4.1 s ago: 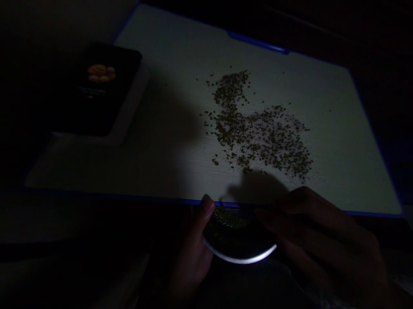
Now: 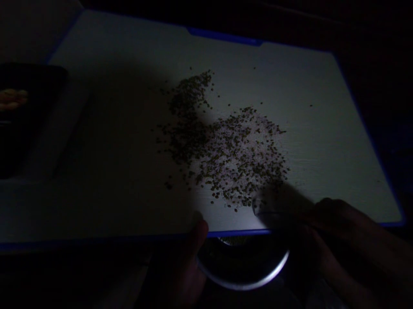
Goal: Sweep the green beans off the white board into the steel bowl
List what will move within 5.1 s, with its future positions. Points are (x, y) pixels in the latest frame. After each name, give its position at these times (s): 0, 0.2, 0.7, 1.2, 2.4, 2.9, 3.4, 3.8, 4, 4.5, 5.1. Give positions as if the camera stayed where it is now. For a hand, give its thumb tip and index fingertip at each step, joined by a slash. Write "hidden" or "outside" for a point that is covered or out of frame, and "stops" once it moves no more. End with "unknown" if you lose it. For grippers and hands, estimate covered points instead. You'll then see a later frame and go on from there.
steel bowl: (243, 256) (243, 257) (245, 258) (242, 257) hidden (231, 260) (227, 260) (230, 259) (229, 260) (232, 259) (233, 259)
small spatula with flat blade: (274, 209) (284, 194) (273, 204) (265, 219) (245, 208) (242, 214) (224, 227) (244, 191) (239, 190) (234, 188) (224, 194)
right hand: (308, 238)/(292, 217) (301, 215)/(294, 207) (299, 222)/(290, 209) (298, 243)/(280, 229) (277, 235)/(261, 222) (272, 238)/(257, 227) (265, 250)/(244, 246) (262, 213)/(254, 203) (256, 204)/(247, 194) (251, 205)/(240, 194) (255, 220)/(237, 211)

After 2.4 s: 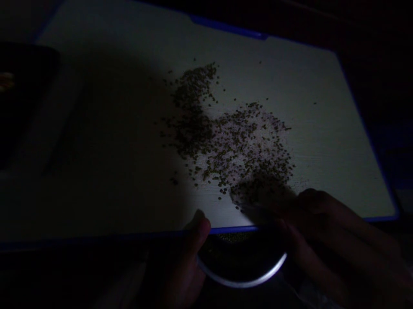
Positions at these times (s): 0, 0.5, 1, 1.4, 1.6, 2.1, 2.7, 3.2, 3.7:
steel bowl: hidden (236, 255) (233, 255) (235, 255) (234, 255) (236, 255) (237, 254) (226, 252) (217, 256)
small spatula with flat blade: (252, 203) (249, 209) (232, 223) (252, 186) (247, 185) (243, 183) (231, 189) (217, 193) (196, 193)
right hand: (284, 229)/(271, 216) (280, 233)/(267, 222) (275, 244)/(255, 241) (271, 208)/(263, 198) (265, 199)/(256, 189) (260, 200)/(250, 189) (264, 215)/(248, 206) (250, 213)/(230, 203) (226, 209)/(208, 204)

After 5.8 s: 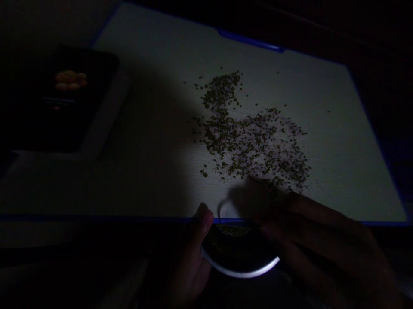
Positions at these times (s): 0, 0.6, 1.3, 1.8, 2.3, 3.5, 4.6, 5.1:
steel bowl: (241, 244) (243, 243) (262, 246) (276, 249) hidden (271, 248) stops
small spatula with flat blade: (241, 214) (298, 163) (286, 166) (312, 195) (318, 203) (317, 203) (308, 202) (310, 200)
left hand: (209, 207)/(212, 207) (198, 205)/(203, 187) unknown
right hand: (274, 231)/(257, 229) (316, 177)/(310, 172) (306, 189)/(293, 179) (336, 209)/(335, 204) (340, 214)/(338, 217) (342, 216)/(339, 218) (331, 220)/(327, 218) (330, 217)/(323, 216)

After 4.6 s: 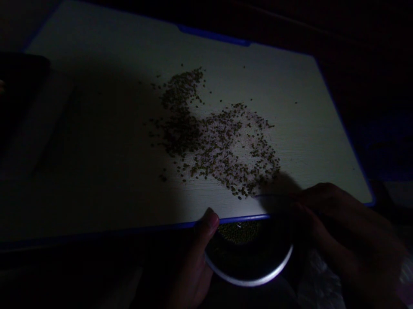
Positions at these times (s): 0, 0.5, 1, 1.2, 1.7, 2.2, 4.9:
steel bowl: (248, 246) (249, 246) (248, 246) (249, 247) (249, 247) (249, 247) (240, 246)
small spatula with flat blade: (274, 197) (276, 195) (259, 209) (271, 195) (268, 199) (259, 201) (259, 193)
left hand: (205, 212)/(204, 198) (212, 210)/(203, 196) (206, 212)/(209, 197) (207, 211)/(206, 197) (208, 213)/(204, 197) (210, 211)/(207, 193) (195, 213)/(203, 195)
right hand: (295, 213)/(290, 211) (295, 210)/(286, 210) (292, 225)/(276, 222) (290, 208)/(283, 208) (290, 211)/(281, 209) (282, 211)/(272, 216) (276, 205)/(270, 203)

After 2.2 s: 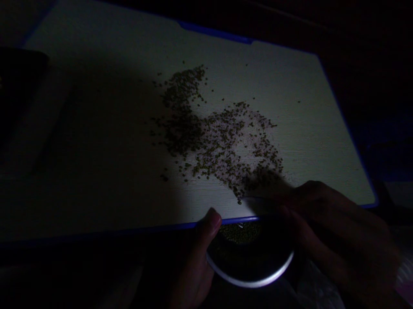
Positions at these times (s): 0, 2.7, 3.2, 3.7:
steel bowl: (250, 247) (241, 246) stops
small spatula with flat blade: (262, 201) (262, 193) (253, 191) (253, 195)
left hand: (212, 211)/(208, 192) (196, 212)/(204, 195) (201, 211)/(199, 193) (202, 210)/(203, 191)
right hand: (285, 212)/(275, 216) (279, 206)/(273, 203) (272, 205)/(262, 200) (283, 214)/(271, 214)

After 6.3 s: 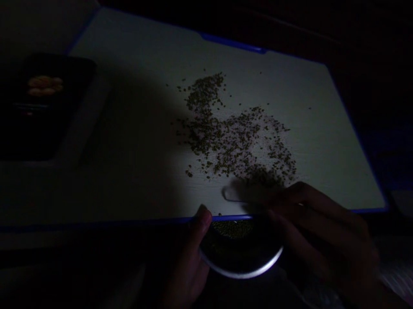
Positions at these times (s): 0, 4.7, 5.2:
steel bowl: (241, 241) hidden (291, 240)
small spatula with flat blade: (245, 197) (291, 166) (298, 166)
right hand: (274, 215)/(264, 210) (309, 176)/(304, 168) (314, 177)/(309, 172)

